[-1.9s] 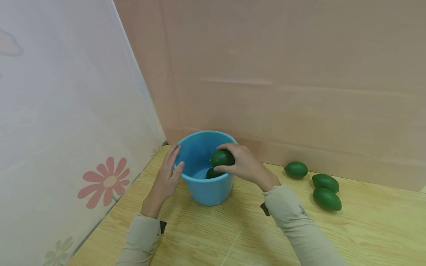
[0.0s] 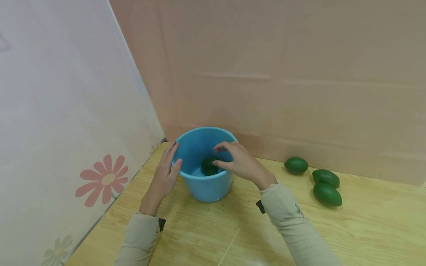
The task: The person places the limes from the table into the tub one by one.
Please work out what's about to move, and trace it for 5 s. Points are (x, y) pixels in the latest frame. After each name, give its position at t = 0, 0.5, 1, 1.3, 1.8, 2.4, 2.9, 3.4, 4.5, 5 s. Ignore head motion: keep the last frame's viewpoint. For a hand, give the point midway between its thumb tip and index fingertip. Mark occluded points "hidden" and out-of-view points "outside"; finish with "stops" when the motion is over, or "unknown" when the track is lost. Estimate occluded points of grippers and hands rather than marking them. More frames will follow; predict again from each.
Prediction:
right hand: (217, 158) (222, 153) (236, 153) (243, 155) (252, 157) (264, 161) (274, 166) (286, 173) (311, 183) (321, 187)

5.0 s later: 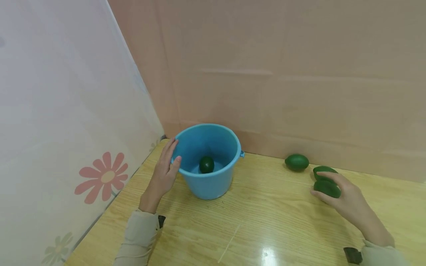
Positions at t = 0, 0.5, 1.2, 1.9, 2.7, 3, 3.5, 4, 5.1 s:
green lime: (327, 189) (327, 189) (328, 191) (326, 196) (324, 194) (324, 193) (324, 193) (313, 186) (288, 176)
right hand: (322, 185) (330, 187) (328, 192) (325, 196) (323, 195) (322, 194) (321, 193) (309, 185) (285, 175)

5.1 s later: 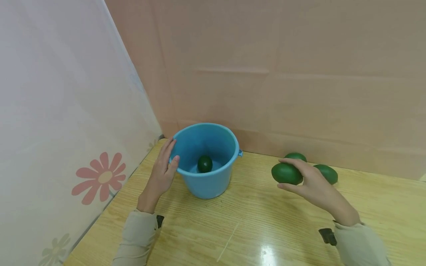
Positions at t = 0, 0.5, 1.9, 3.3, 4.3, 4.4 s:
green lime: (287, 174) (280, 167) (257, 154) (239, 147) (227, 147) (226, 147)
right hand: (283, 173) (276, 167) (254, 156) (235, 149) (223, 149) (222, 149)

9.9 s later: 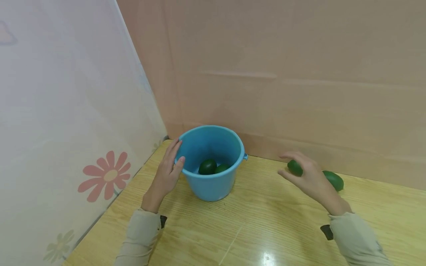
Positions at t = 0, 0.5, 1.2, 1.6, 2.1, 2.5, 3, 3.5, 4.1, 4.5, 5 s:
green lime: (333, 181) (333, 181) (333, 181) (333, 181) (333, 181) (333, 181) (327, 177) (326, 177) (326, 181) stops
right hand: (284, 166) (294, 172) (308, 175) (315, 176) (318, 175) (323, 176) (327, 177) (326, 179) (326, 184) stops

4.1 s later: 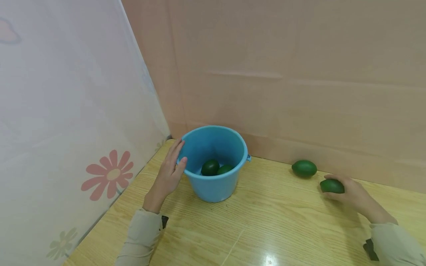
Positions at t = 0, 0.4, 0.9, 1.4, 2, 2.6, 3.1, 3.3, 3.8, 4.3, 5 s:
green lime: (332, 186) (332, 188) (331, 187) (327, 185) (322, 180) (312, 175) (305, 170) (300, 166) (291, 162) (284, 159) (271, 154)
right hand: (330, 187) (330, 190) (328, 189) (323, 185) (320, 181) (308, 174) (301, 169) (298, 165) (288, 162) (281, 158) (268, 153)

